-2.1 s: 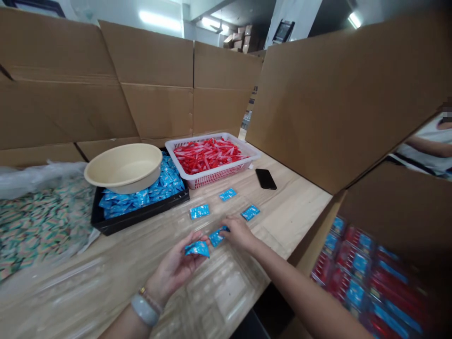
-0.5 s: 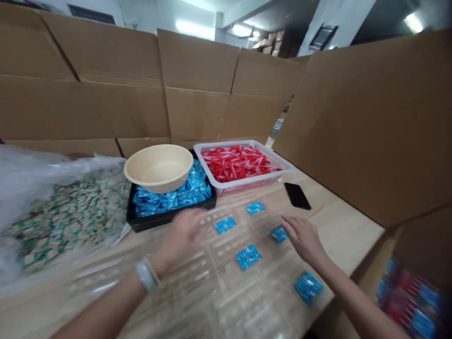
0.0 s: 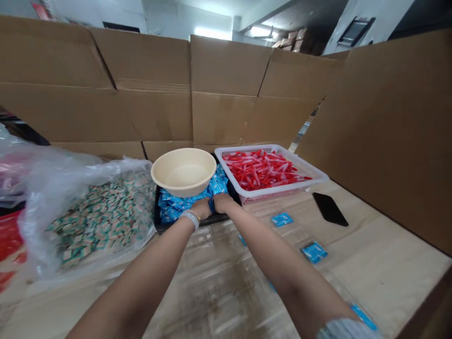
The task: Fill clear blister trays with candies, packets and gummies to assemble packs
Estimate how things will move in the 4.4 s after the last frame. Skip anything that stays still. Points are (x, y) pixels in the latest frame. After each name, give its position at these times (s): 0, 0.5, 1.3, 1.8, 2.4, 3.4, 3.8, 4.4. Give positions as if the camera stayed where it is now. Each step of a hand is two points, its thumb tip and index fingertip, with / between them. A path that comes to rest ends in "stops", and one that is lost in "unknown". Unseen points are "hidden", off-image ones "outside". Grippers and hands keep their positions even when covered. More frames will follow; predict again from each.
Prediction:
blue packet: hidden hidden hidden (189, 278) outside outside hidden hidden
left hand: (216, 207)/(213, 204) (212, 196)/(211, 195) unknown

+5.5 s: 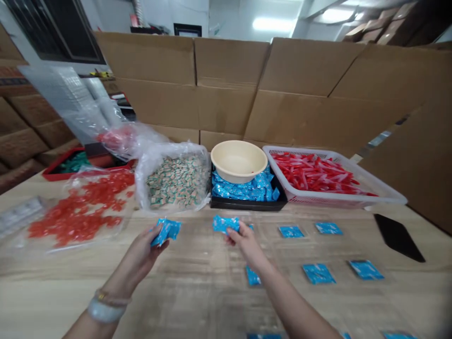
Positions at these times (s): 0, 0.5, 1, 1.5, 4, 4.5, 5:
blue packet: (226, 224) (190, 243) (190, 247) (185, 250) hidden hidden hidden
blue packet: (166, 231) (164, 261) (152, 265) (151, 260) hidden hidden hidden
red pen-shaped candy: hidden hidden hidden hidden (361, 206) (349, 212) (351, 209)
red pen-shaped candy: hidden hidden hidden hidden (344, 210) (318, 215) (316, 210)
left hand: (167, 225)/(167, 224) (165, 250)/(169, 252) (152, 256)/(152, 257) (147, 254)/(147, 255) (300, 177)/(297, 172) unknown
right hand: (228, 225)/(230, 229) (193, 241)/(195, 251) (195, 241)/(196, 246) (199, 243)/(196, 245) (367, 215)/(363, 215) (334, 217)/(322, 211) (338, 216)/(324, 212)

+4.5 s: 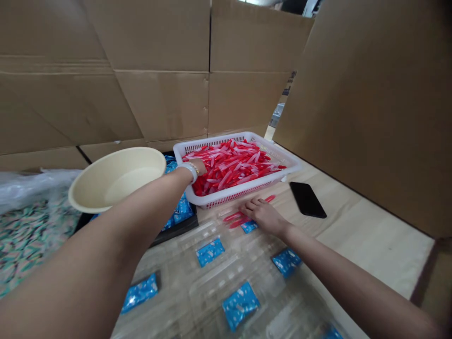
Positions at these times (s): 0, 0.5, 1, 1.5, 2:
red pen-shaped candy: (261, 202) (261, 199) (249, 205) (237, 211) (237, 211)
red pen-shaped candy: hidden hidden (171, 215) (151, 266) (101, 298)
red pen-shaped candy: hidden hidden hidden (132, 253) outside
right hand: (249, 214)/(239, 210) (250, 213)/(240, 212) (188, 201)/(194, 199) (191, 242)/(195, 241) (163, 267)/(166, 264)

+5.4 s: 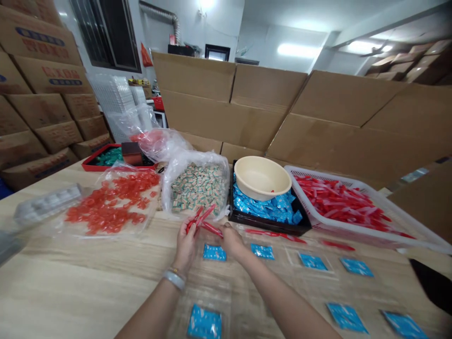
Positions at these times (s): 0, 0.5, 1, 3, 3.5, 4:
red pen-shaped candy: (205, 216) (236, 181) (267, 183) (269, 167) (216, 230) (211, 229)
red pen-shaped candy: (194, 218) (216, 178) (243, 172) hidden (243, 176) (243, 176)
red pen-shaped candy: hidden hidden hidden (314, 264) (291, 259) hidden
red pen-shaped candy: hidden hidden hidden (360, 277) (331, 285) (276, 231)
left hand: (198, 223)/(194, 220) (224, 185)/(223, 180) (257, 172)/(259, 170) (279, 171)/(276, 170) (217, 236)/(223, 234) (243, 251)/(248, 238)
right hand: (221, 239)/(215, 231) (258, 224)/(254, 226) unknown

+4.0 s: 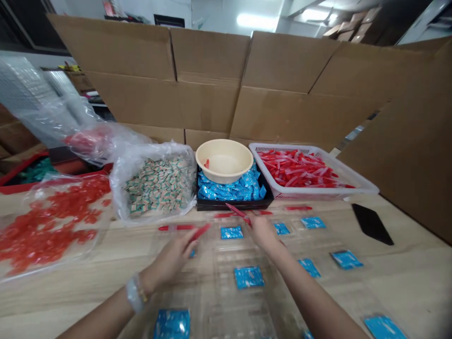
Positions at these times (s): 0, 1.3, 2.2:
red pen-shaped candy: (198, 233) (169, 286) (169, 286)
red pen-shaped candy: hidden (223, 273) (243, 318)
red pen-shaped candy: (239, 213) (298, 258) (249, 252)
left hand: (201, 245)/(207, 229) (222, 301)/(228, 287) (244, 265)/(246, 243)
right hand: (242, 223)/(241, 220) (275, 262)/(271, 256) (262, 271)/(255, 254)

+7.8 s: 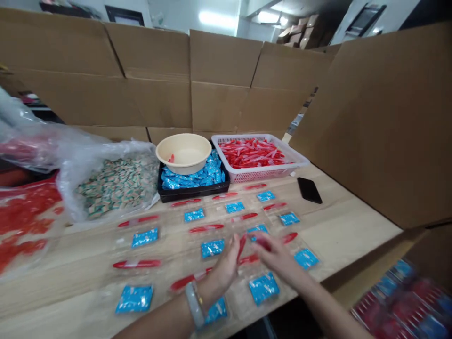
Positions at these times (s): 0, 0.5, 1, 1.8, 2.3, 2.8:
bunch of red pen-shaped candies: (251, 244) (266, 156) hidden hidden hidden hidden
left hand: (237, 240)/(244, 235) (204, 276)/(208, 248) (219, 293)/(229, 257) unknown
right hand: (255, 241)/(255, 237) (264, 139)/(258, 147) (263, 201)/(268, 196) (282, 222)/(288, 216) (222, 207)/(222, 211) (81, 277)/(81, 276)

